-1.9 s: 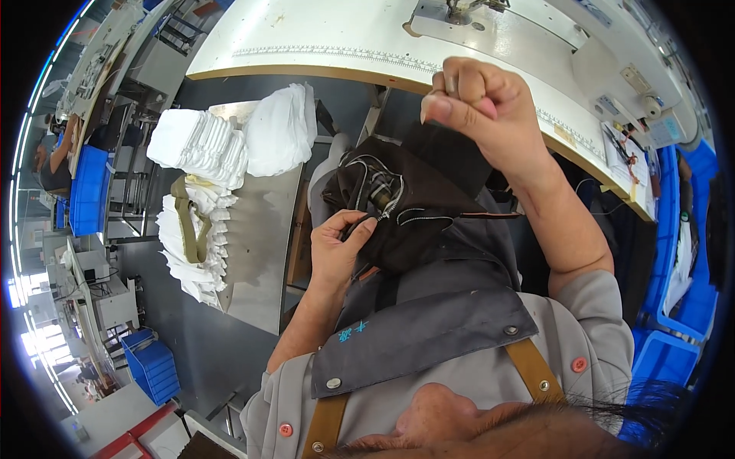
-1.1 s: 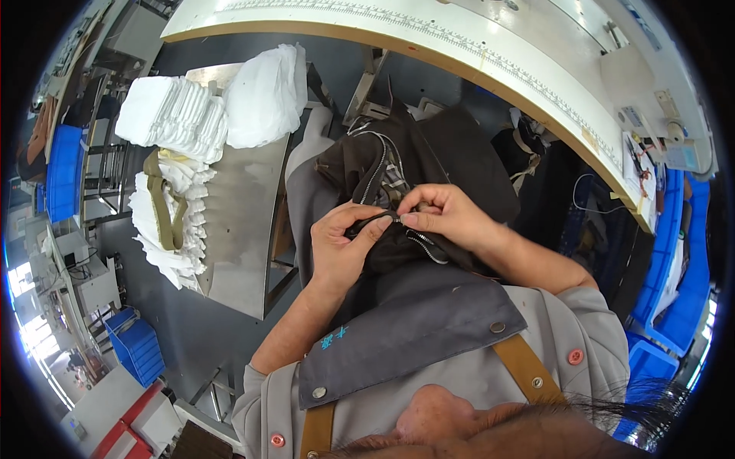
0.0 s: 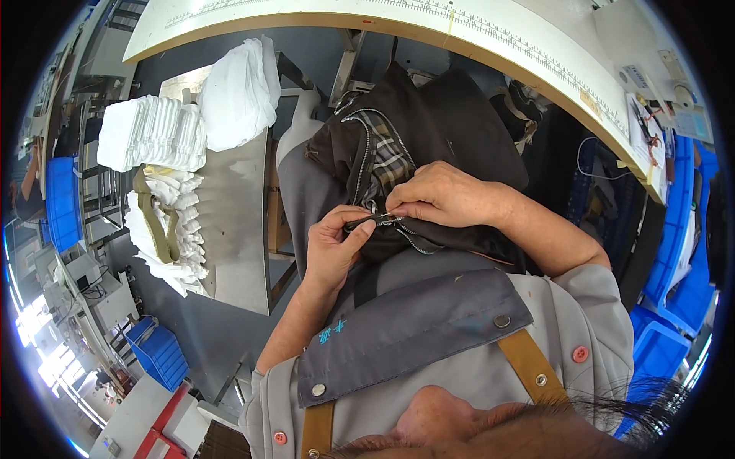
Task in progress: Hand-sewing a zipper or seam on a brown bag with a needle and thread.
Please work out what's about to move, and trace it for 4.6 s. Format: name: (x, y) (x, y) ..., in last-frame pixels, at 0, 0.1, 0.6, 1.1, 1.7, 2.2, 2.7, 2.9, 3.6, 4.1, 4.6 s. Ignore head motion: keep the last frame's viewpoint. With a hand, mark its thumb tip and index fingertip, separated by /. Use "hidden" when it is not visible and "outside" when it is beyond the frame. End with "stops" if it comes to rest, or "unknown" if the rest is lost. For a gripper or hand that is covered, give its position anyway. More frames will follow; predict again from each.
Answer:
brown zippered bag: (413, 161) (414, 160) (413, 161) (412, 161) (411, 160) (413, 130) (413, 191) (411, 167) (416, 166) (414, 160) (412, 160)
sewing needle with dark thread: (387, 212) (386, 212) (387, 216) (385, 217) (374, 218) (369, 193) (362, 157) (418, 79) (402, 173) (395, 214) (393, 213)
right hand: (401, 216)/(396, 211) (401, 215)/(397, 211) (400, 218)/(396, 214) (399, 223)/(398, 216) (382, 224)/(383, 207) (378, 221)/(372, 210) (366, 165)/(378, 177) (433, 70)/(423, 96) (583, 4)/(569, 11) (407, 210)/(409, 202) (410, 218)/(411, 211)

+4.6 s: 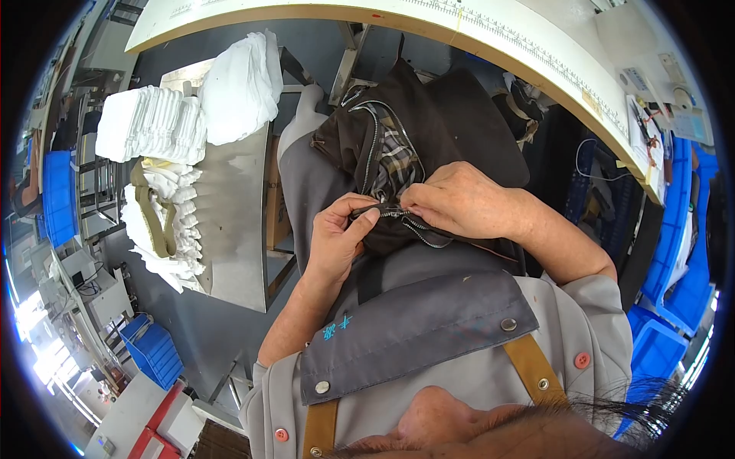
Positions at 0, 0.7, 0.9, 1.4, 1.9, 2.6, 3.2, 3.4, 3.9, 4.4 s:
brown zippered bag: (418, 155) (417, 154) (417, 154) (416, 153) (416, 157) (417, 137) (420, 124) (420, 132) (422, 127) (426, 132)
sewing needle with dark thread: (399, 207) (399, 207) (398, 206) (389, 205) (386, 207) (375, 204) hidden hidden hidden hidden
right hand: (415, 211)/(416, 205) (418, 213)/(415, 206) (414, 212)/(413, 205) (403, 208)/(403, 203) (398, 215)/(401, 208) (393, 209)/(392, 198) (370, 217)/(368, 212) (392, 206)/(393, 197) (388, 210)/(385, 203) (361, 223)/(355, 218)

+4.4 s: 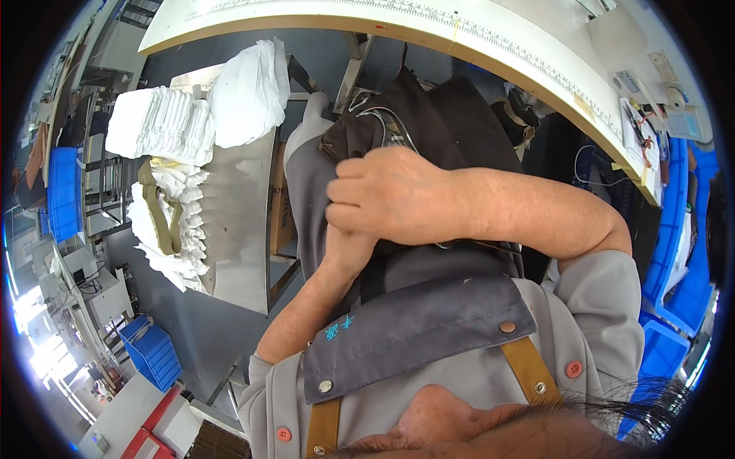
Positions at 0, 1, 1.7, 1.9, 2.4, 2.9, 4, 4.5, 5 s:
brown zippered bag: (425, 138) (429, 166) (433, 153) (433, 157) (442, 152) (439, 149) (427, 159) (427, 158) (434, 157)
sewing needle with dark thread: hidden hidden (365, 173) (363, 168) (375, 191) (381, 180) (457, 172) (504, 153) (603, 154)
left hand: (388, 214)/(383, 209) (388, 212)/(389, 210) (382, 196)/(381, 197) (370, 191)/(372, 189) (376, 127)/(385, 104) (356, 153)/(365, 128) (365, 190)/(363, 178) (364, 198)/(361, 195) (371, 200)/(370, 196)
right hand: (362, 221)/(357, 215) outside (368, 179)/(373, 172) (373, 174)/(376, 167) (390, 202)/(388, 194) (390, 182)/(387, 180) (475, 145)/(471, 157) (529, 135)/(522, 141) (596, 155)/(586, 157)

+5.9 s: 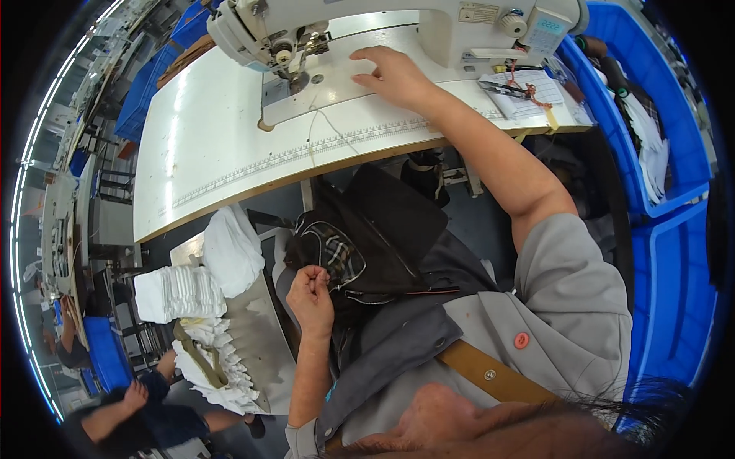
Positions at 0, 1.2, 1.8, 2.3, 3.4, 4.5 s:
brown zippered bag: (370, 243) (350, 234) (349, 234) (350, 234) (373, 245) (371, 242)
thread snips on an orange cord: (501, 88) (348, 272) (345, 275) (347, 275) (499, 75) (499, 75)
left hand: (320, 272)/(321, 272) (330, 267)/(327, 266) (332, 267)/(329, 266) (333, 266)/(332, 266) (294, 259)/(282, 253) (350, 296)/(340, 280)
right hand: (359, 74)/(358, 60) (351, 279)/(353, 267) (344, 281)/(349, 274) (348, 282)/(353, 273) (348, 113)/(350, 103) (327, 101)/(325, 96)

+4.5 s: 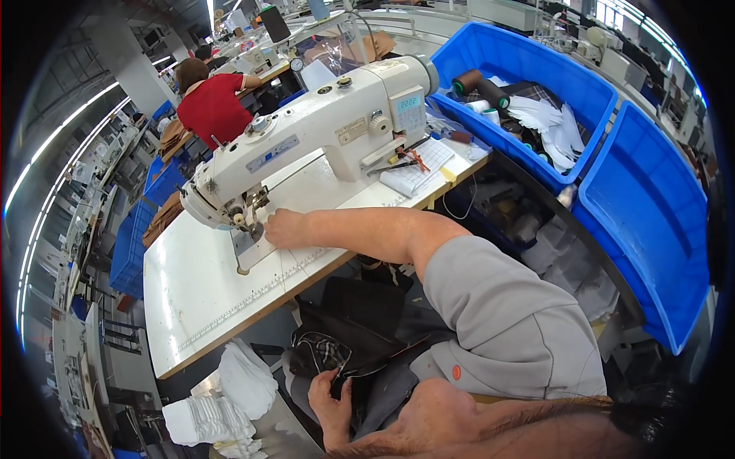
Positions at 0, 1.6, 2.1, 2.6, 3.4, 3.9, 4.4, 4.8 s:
left hand: (349, 383)/(336, 373) (320, 391)/(313, 384) (322, 384)/(319, 381) (323, 385)/(319, 383) (305, 397)/(302, 401) (306, 395)/(303, 399) (310, 394)/(306, 398) (314, 390)/(310, 394)
right hand: (282, 239)/(279, 235) (404, 265)/(404, 264) (397, 267)/(398, 264) (399, 272)/(399, 269) (411, 254)/(411, 251) (417, 222)/(420, 218) (374, 248)/(369, 235) (377, 250)/(378, 242)

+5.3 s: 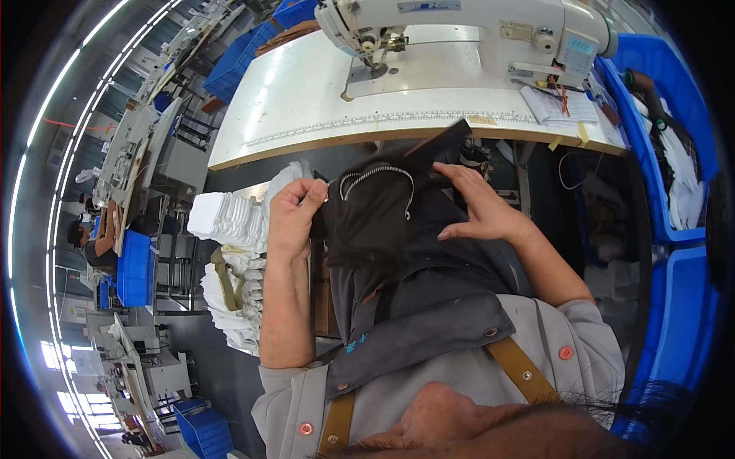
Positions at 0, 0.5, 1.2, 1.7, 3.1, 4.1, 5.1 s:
brown zippered bag: (370, 212) (381, 225) (391, 228) (396, 221) (370, 203) (378, 199) (395, 204)
left hand: (323, 186)/(325, 193) (324, 195)/(314, 171) (354, 252)/(364, 226) (339, 230)/(353, 212) (405, 253)/(419, 223) (399, 237)/(413, 208) (411, 227)/(417, 234)
right hand: (441, 228)/(438, 167) (422, 213)/(411, 158) (421, 161)/(402, 173) (436, 150)/(415, 159) (386, 190)/(366, 145) (376, 169)/(357, 152) (401, 164)/(391, 148)

